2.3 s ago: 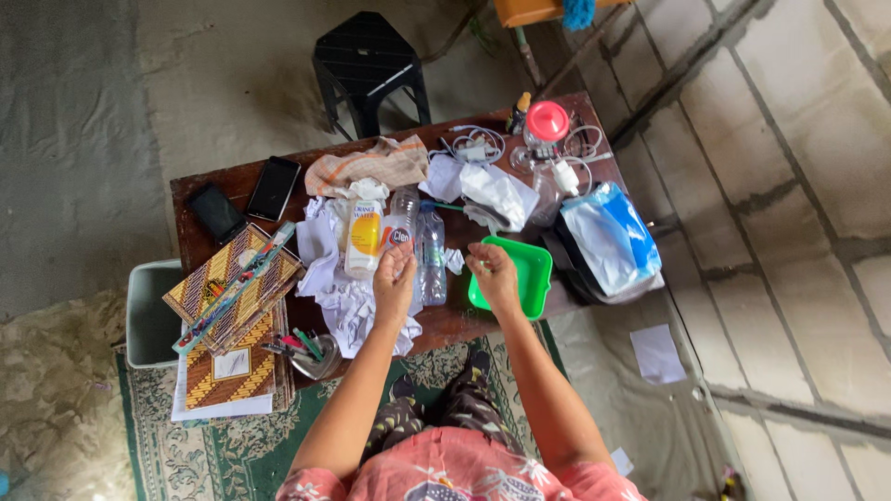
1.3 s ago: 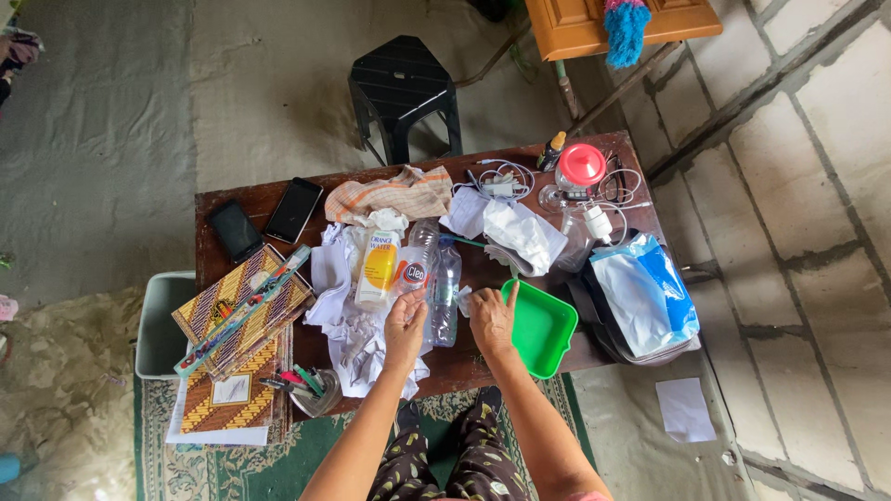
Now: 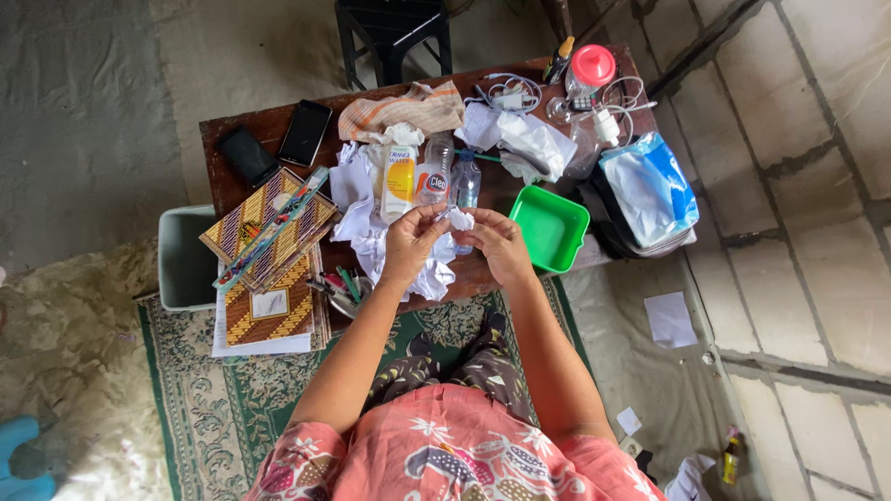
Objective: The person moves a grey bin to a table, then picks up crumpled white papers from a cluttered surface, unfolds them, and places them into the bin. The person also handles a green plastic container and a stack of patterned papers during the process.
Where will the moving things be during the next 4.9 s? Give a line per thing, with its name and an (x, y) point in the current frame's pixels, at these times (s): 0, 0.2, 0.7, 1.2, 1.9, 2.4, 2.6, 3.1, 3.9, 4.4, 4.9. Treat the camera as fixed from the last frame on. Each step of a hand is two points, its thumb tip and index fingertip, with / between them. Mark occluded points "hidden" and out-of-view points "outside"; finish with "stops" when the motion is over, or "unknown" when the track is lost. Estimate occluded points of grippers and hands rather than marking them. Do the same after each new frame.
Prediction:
small white paper scrap: (459, 218) (450, 227) (458, 254) (457, 286) (373, 296) (230, 293) (193, 293) (141, 284) hidden hidden hidden
left hand: (446, 223)/(445, 207) (440, 233)/(438, 217) (450, 263)/(447, 255) (450, 293)/(448, 286) (361, 307)/(361, 296) (217, 307)/(218, 293) (163, 312)/(158, 298) (108, 322)/(104, 309) (212, 303)/(212, 288) (327, 320)/(324, 305) (390, 331)/(387, 316)
right hand: (471, 224)/(463, 213) (460, 234)/(455, 222) (469, 254)/(465, 246) (470, 285)/(465, 277) (386, 298)/(383, 284) (246, 292)/(244, 283) (211, 289)/(209, 280) (176, 269)/(176, 257) (286, 276)/(288, 267) (402, 294)/(403, 286) (462, 304)/(461, 295)

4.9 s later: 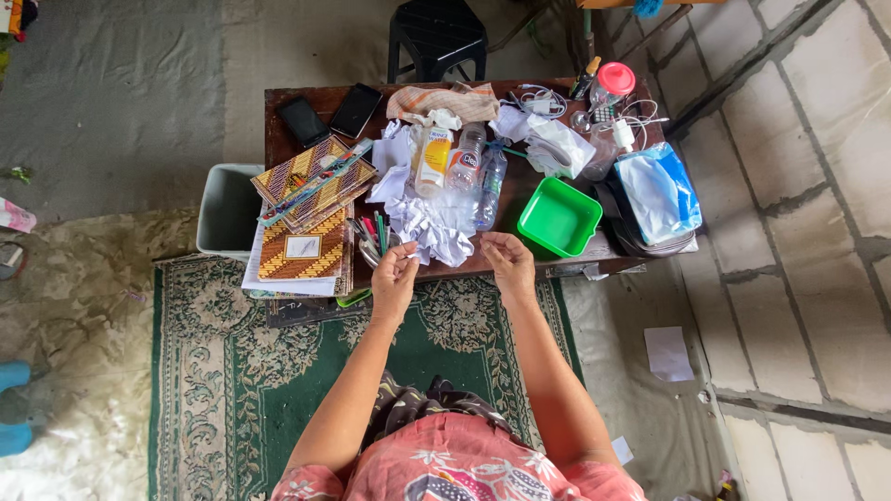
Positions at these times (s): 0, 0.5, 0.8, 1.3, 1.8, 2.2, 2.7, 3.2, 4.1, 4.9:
crumpled white paper: (440, 235) (440, 235) (448, 228) (444, 230) (452, 227) (464, 234) (470, 237) (472, 253) (468, 266) (392, 251)
left hand: (416, 259)/(415, 247) (438, 252)/(432, 236) (443, 248)/(435, 232) (444, 250)/(437, 237) (450, 245)/(440, 225) (453, 242)/(438, 230) (454, 241)/(442, 233) (467, 257)/(427, 212) (462, 271)/(455, 262) (371, 259)/(369, 232)
right hand: (484, 243)/(484, 237) (491, 249)/(493, 241) (473, 254)/(482, 243) (469, 254)/(472, 251) (477, 251)/(481, 240) (486, 250)/(493, 229) (493, 252)/(510, 229) (493, 250)/(494, 243) (487, 247)/(489, 237) (399, 253)/(401, 252)

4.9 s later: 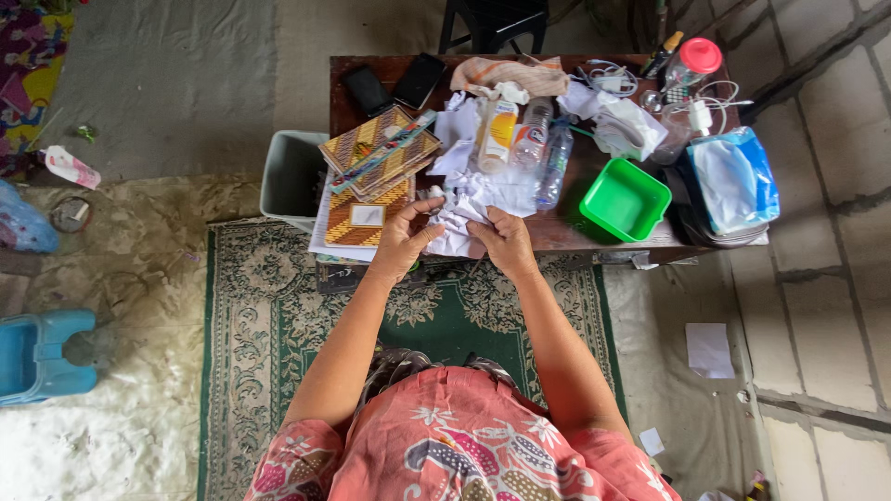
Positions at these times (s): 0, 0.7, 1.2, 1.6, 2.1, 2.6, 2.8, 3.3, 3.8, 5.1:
crumpled white paper: (454, 224) (362, 210) (330, 189) (328, 172) (314, 189) stops
left hand: (443, 229)/(441, 203) (311, 201)/(307, 193) (252, 176)/(243, 159) (231, 178)/(226, 165) (251, 179)/(250, 168) (303, 186)/(301, 173) (329, 190)/(326, 177) (413, 207)/(408, 194) (435, 220)/(427, 206) (413, 143)/(413, 133)
right hand: (469, 225)/(470, 224) (347, 200)/(350, 181) (312, 176)/(320, 166) (301, 159)/(311, 142) (327, 169)/(329, 162) (372, 178)/(374, 171) (399, 186)/(401, 178) (480, 206)/(482, 198) (501, 214)/(502, 206) (454, 165)/(469, 141)

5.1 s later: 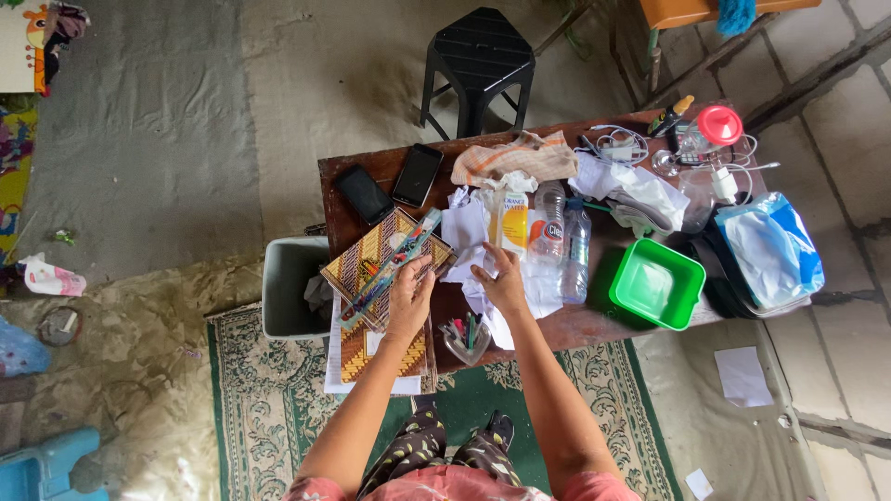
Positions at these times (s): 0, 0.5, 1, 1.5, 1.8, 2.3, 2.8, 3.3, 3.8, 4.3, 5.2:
folded white paper: (466, 242) (464, 250) (482, 245) (471, 269) (468, 288) (492, 311) (486, 345) (454, 344) (388, 318) (329, 300) (318, 304)
left hand: (432, 273)/(429, 258) (430, 265)/(431, 253) (439, 264)/(440, 253) (446, 273)/(435, 248) (442, 297)/(437, 273) (464, 345)/(467, 319) (471, 362)/(467, 352) (435, 372)/(421, 350) (344, 363)/(335, 349) (250, 354)/(248, 341) (247, 342)/(249, 330)
right hand: (472, 270)/(485, 243) (479, 265)/(480, 259) (501, 264)/(507, 259) (505, 293)/(507, 282) (510, 327)/(504, 305) (521, 329)/(520, 330) (513, 357)/(526, 320) (488, 352)/(485, 339) (415, 333)/(413, 321) (337, 314)/(343, 305) (343, 302)/(347, 293)

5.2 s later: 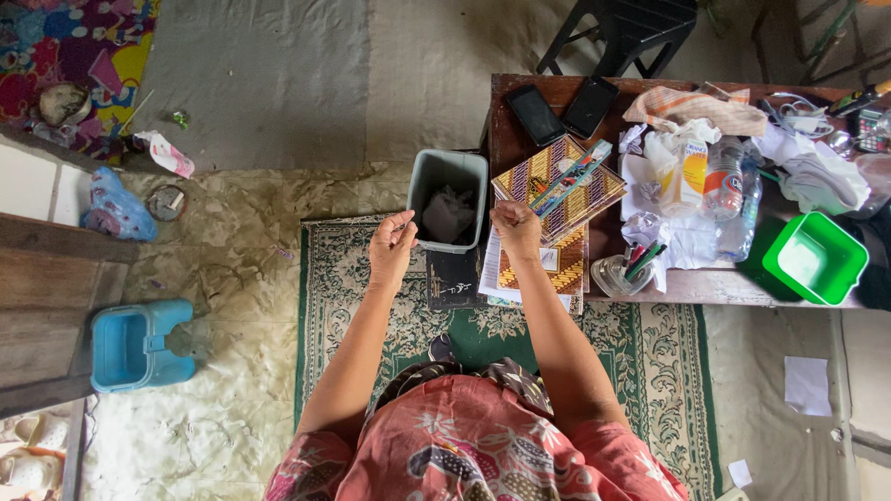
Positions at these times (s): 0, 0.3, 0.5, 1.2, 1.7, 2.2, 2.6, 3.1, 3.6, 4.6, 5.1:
large lined white paper: (827, 173) (827, 173) (827, 173) (827, 173) (827, 173) (827, 173) (827, 173) (827, 173) (827, 173) (817, 161) (856, 156)
white tissue: (810, 192) (810, 192) (810, 192) (810, 192) (810, 192) (810, 192) (810, 192) (810, 192) (810, 192) (806, 178) (847, 178)
left hand: (411, 225)/(411, 215) (422, 223)/(421, 213) (433, 222)/(433, 211) (525, 238)/(526, 227) (621, 265)/(621, 254) (686, 282)/(683, 268) (722, 267)/(719, 253) (764, 217)/(764, 206) (772, 189)/(771, 178) (776, 184)/(766, 175) (786, 179)/(776, 170)
right hand: (491, 211)/(496, 204) (497, 214)/(500, 207) (504, 215)/(508, 209) (595, 241)/(595, 235) (696, 272)/(694, 264) (766, 287)/(761, 279) (802, 291)/(800, 283) (834, 253)/(837, 248) (840, 222)/(858, 216) (806, 200)/(812, 183) (870, 188)/(878, 176)

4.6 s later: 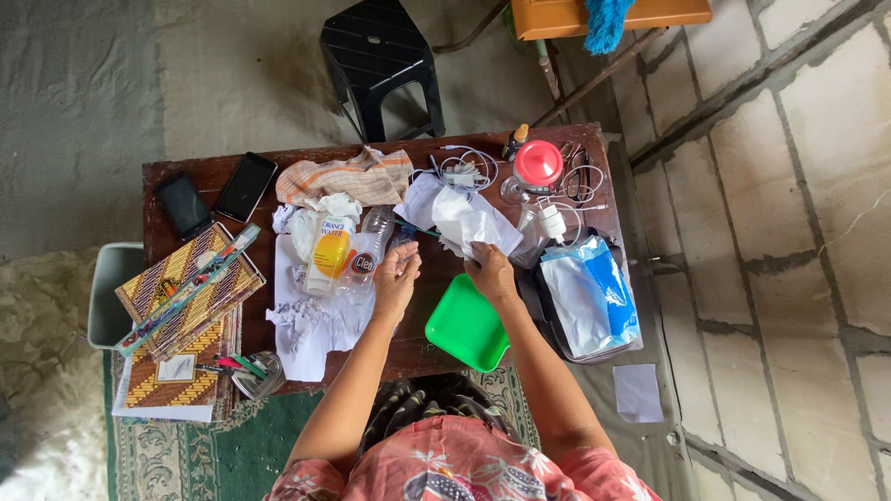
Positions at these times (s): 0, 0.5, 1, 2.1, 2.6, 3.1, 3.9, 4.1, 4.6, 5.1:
large lined white paper: (471, 221) (482, 219) (442, 232) (393, 245) (399, 253) (405, 246) (420, 245) (411, 251) (406, 251) (440, 254)
white tissue: (457, 242) (462, 249) (473, 218) (407, 263) (402, 264) (402, 264) (402, 264) (402, 264) (402, 264) hidden
left hand: (418, 256)/(415, 245) (418, 253)/(416, 241) (414, 253)/(402, 215) (370, 266)/(354, 254) (370, 262)/(359, 262) (357, 260)/(359, 229) (344, 282)/(353, 246) (336, 273)/(351, 241) (333, 262)/(348, 230) (406, 251)/(384, 234)
right hand: (467, 262)/(473, 242) (501, 250)/(504, 238) (468, 252)/(468, 244) (433, 254)/(454, 225) (426, 257)/(426, 246) (456, 254)/(462, 246) (500, 249)/(501, 248) (493, 248)/(496, 241) (470, 247)/(472, 237) (502, 277)/(493, 255)

